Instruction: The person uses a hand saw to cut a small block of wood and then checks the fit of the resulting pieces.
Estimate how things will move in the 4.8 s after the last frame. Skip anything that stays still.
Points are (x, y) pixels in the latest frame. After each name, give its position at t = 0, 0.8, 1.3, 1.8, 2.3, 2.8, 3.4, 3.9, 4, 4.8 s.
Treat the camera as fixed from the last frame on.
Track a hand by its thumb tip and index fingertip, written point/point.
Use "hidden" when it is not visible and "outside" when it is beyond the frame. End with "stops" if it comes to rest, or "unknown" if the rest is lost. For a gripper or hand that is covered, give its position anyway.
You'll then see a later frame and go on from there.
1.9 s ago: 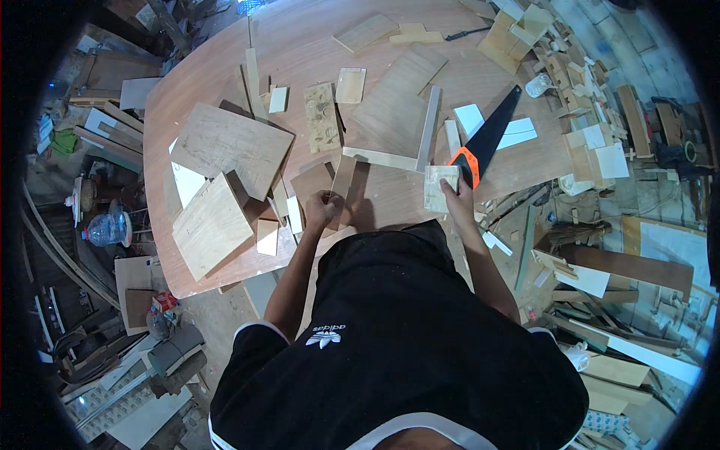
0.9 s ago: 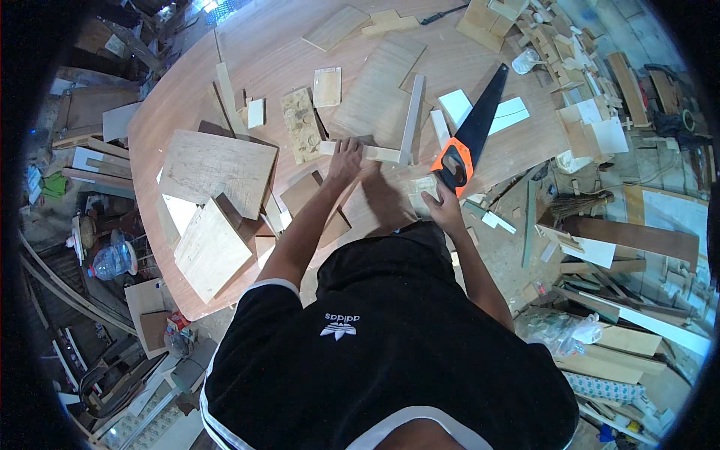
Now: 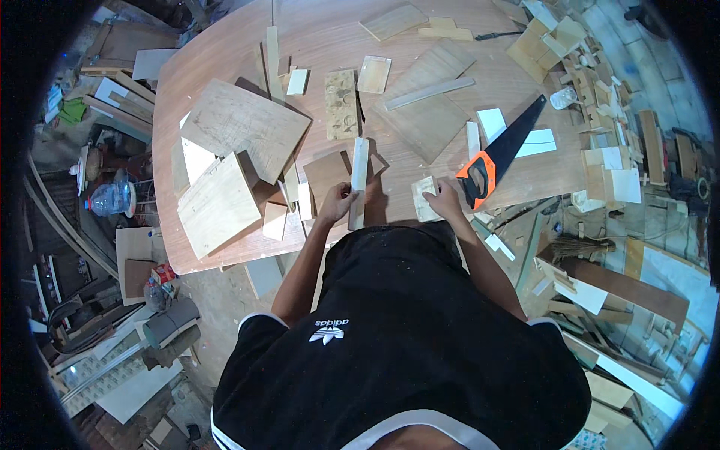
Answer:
small square wood block: (425, 199) (434, 186) stops
long white-faced wood stick: (359, 178) (416, 166) (442, 154) (438, 160) (435, 162) (435, 161) (435, 161) (435, 161) (435, 161) (457, 140)
white-faced wood strip with pencil mark: (369, 171) (369, 171) (360, 177) (407, 154) stops
plain white-faced wood strip: (359, 194) (359, 194) (359, 194) (359, 194) (359, 194) (359, 194) (333, 195) (370, 184) (377, 186) (397, 188)
rectangular plywood board: (326, 177) (326, 177) (326, 177) (326, 177) (330, 180) (389, 175) stops
left hand: (357, 192)/(355, 188) (413, 182)/(413, 177) (362, 191)/(353, 173) (405, 162)/(383, 155) (357, 185)/(318, 181) (377, 174)/(389, 172) (343, 185)/(330, 176) (340, 169)/(358, 170) (348, 171)/(364, 173) (365, 174)/(375, 172)
right hand: (424, 192)/(435, 187) (425, 172)/(425, 166) (439, 163)/(440, 165) (438, 167)/(442, 167) (440, 164)/(442, 156) (465, 186)/(469, 172) (478, 197)/(484, 177) (450, 179)/(454, 170) (443, 180)/(450, 170) (452, 164)/(463, 150)

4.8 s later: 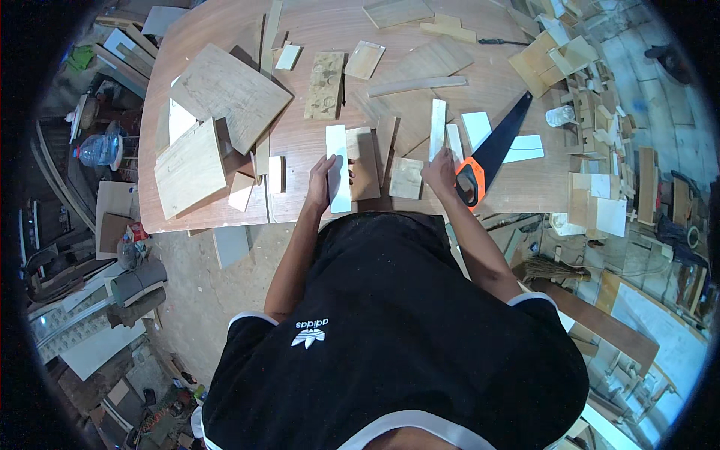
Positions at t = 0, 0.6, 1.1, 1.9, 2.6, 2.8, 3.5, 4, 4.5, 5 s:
small square wood block: (406, 178) (406, 178) (406, 178) (406, 178) (406, 178) (406, 178) (406, 178) (402, 176) (408, 144) (457, 150)
long white-faced wood stick: (436, 137) (458, 121) (494, 82) stops
white-faced wood strip with pencil mark: (385, 148) (385, 148) (385, 148) (403, 140) (390, 174) (391, 180) (379, 146) (442, 136) stops
plain white-faced wood strip: (339, 169) (341, 150) (326, 132) (338, 157) (325, 178) (328, 181) (327, 162) (325, 151) (364, 144) (507, 200)
left hand: (333, 157)/(344, 157) (337, 156)/(345, 158) (324, 149)/(330, 149) (339, 162)/(339, 164) (332, 164)/(337, 168) (338, 167)/(337, 170) (325, 158)/(343, 160) (337, 153)/(338, 157) (367, 142)/(364, 135) (406, 158)/(396, 124)
right hand: (428, 162)/(442, 149) (465, 125)/(449, 123) (472, 91)/(485, 93) (397, 129)/(410, 116) (396, 139)/(386, 144) (391, 150)/(384, 152) (383, 133)/(405, 130) (405, 195)/(413, 158) (404, 175)/(433, 115) (425, 187)/(475, 114)

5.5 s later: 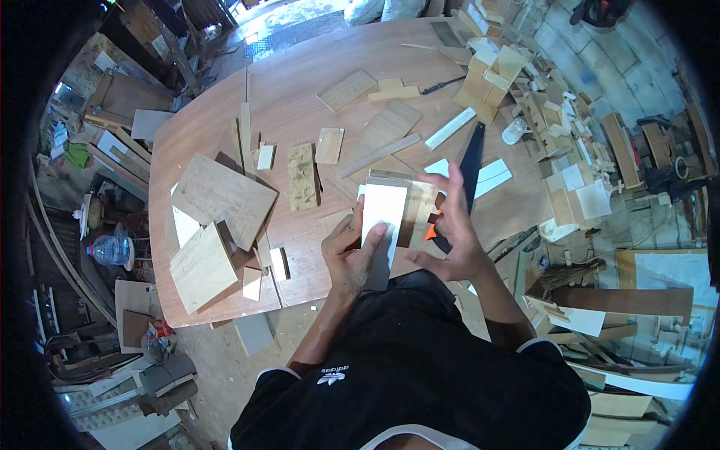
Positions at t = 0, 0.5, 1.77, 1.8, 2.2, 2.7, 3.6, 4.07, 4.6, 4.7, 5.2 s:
small square wood block: (414, 206) (481, 193) (482, 161) (481, 162) (482, 171) (485, 178) (474, 183) (456, 184) (453, 186) (452, 187) (454, 192)
plain white-faced wood strip: (381, 227) (451, 220) (461, 182) (461, 183) (462, 192) (460, 198) (446, 219) (438, 230) (436, 233) stops
left hand: (383, 228)/(362, 197) (444, 242)/(424, 197) (445, 218)/(431, 191) (444, 219)/(431, 193) (446, 227)/(436, 201) (443, 227)/(435, 204) (440, 209)/(431, 181) (429, 201)/(416, 173) (426, 202)/(414, 177) stops
right hand: (412, 243)/(441, 167) (511, 200)/(499, 164) (489, 146)/(482, 136) (489, 147)/(482, 137) (493, 155)/(483, 146) (491, 159)/(488, 151) (458, 190)/(468, 164) (442, 186)/(445, 172) (438, 190)/(439, 174) (438, 190)/(441, 173) (437, 198)/(444, 182)

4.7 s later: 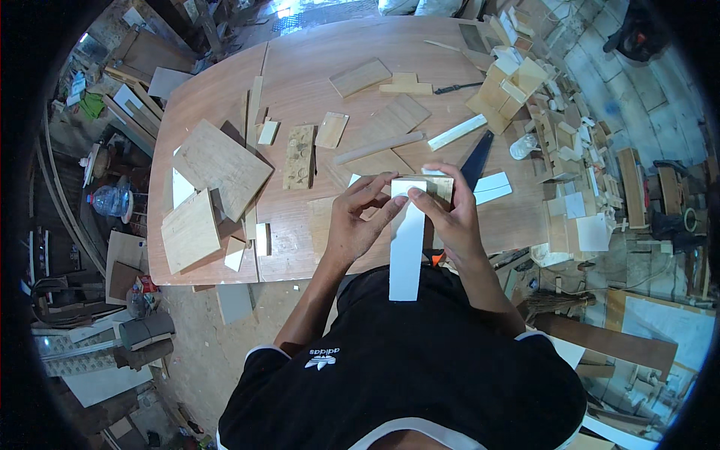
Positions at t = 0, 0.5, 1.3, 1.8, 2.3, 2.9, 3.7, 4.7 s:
small square wood block: (434, 190) (435, 196) (438, 196) (462, 192) (460, 186) (464, 185) (471, 183) (450, 203)
plain white-faced wood strip: (407, 236) (408, 240) (410, 239) (432, 229) (424, 218) (430, 212) (435, 207) (414, 233)
left hand: (402, 202)/(396, 174) (401, 205)/(397, 179) (403, 206)/(394, 174) (416, 221)/(426, 222) (408, 215)/(415, 211) (423, 241)/(412, 208) (425, 238)/(414, 204) (411, 220)/(406, 194)
right hand: (417, 191)/(425, 174) (415, 199)/(426, 184) (421, 196)/(430, 184) (459, 173)/(460, 165) (457, 168)/(461, 162) (463, 171)/(469, 166) (466, 172)/(476, 165) (428, 214)/(452, 191)

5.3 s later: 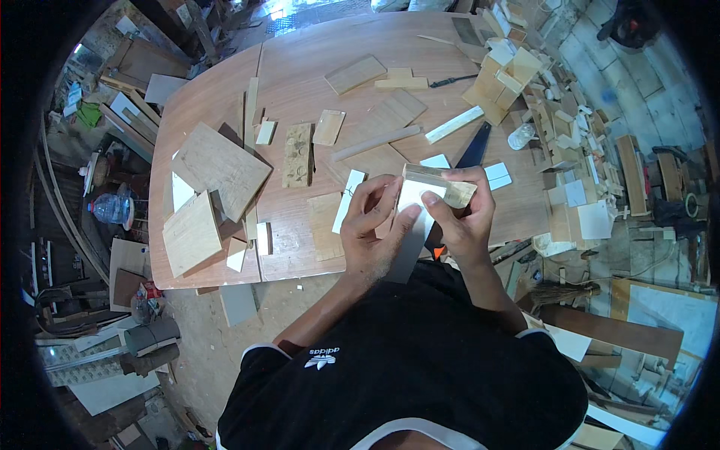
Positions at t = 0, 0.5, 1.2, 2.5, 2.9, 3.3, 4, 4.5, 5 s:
hand saw with orange handle: (467, 162) (467, 162) (467, 162) (457, 189) (456, 190) (458, 195) (391, 205) (354, 184) (340, 181)
small square wood block: (446, 189) (463, 178) (458, 186) (405, 208) (402, 214) (382, 213) (385, 190) (376, 177) (367, 179)
plain white-faced wood strip: (413, 225) (424, 220) (419, 226) (386, 241) (378, 245) (359, 240) (361, 217) (349, 205) (338, 205)
left hand: (413, 210)/(403, 182) (403, 205)/(408, 190) (398, 226)/(406, 211) (384, 213)/(387, 202) (378, 220)/(380, 204) (362, 212)/(367, 202) (358, 186)/(365, 178) (346, 178)/(352, 164) (339, 179)/(344, 166)
right hand: (428, 198)/(448, 178) (456, 172)/(464, 161) (452, 171)/(455, 162) (419, 228)/(422, 216) (420, 244)/(430, 226) (431, 233)/(436, 229) (373, 308)/(382, 320) (352, 301)/(356, 303) (343, 299)/(353, 308)

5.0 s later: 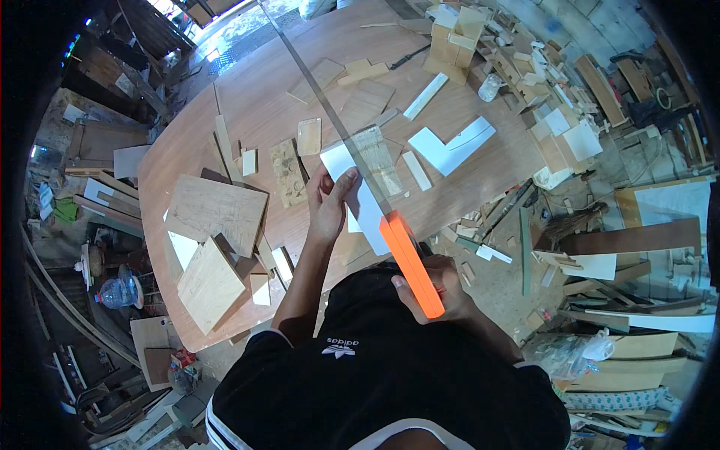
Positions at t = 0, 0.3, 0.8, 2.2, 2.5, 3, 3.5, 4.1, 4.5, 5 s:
hand saw with orange handle: (360, 166) (356, 167) (363, 177) (353, 177) (350, 172) (347, 177) (374, 173) (378, 176) (365, 178) (361, 180)
small square wood block: (376, 163) (374, 165) (365, 152) (365, 157) (362, 154) (348, 141) (360, 144) (386, 160) (379, 165) (368, 152)
plain white-faced wood strip: (357, 197) (355, 199) (345, 192) (345, 195) (344, 194) (332, 182) (341, 180) (358, 199) (353, 200) (345, 189)
left hand: (350, 172)/(350, 159) (349, 175)/(350, 163) (334, 165)/(333, 155) (335, 167)/(335, 155) (332, 163)/(334, 153) (320, 152)/(323, 144) (328, 154)/(327, 142) (357, 181)/(350, 160) (350, 180)/(345, 158) (342, 167)/(339, 149)
right hand: (397, 282)/(410, 287) (389, 288)/(406, 293) (400, 300)/(410, 304) (389, 305)/(402, 308) (388, 303)/(404, 307) (390, 306)/(412, 315) (401, 302)/(411, 305) (403, 307)/(416, 312) (397, 307)/(412, 315) (394, 313)/(409, 317)

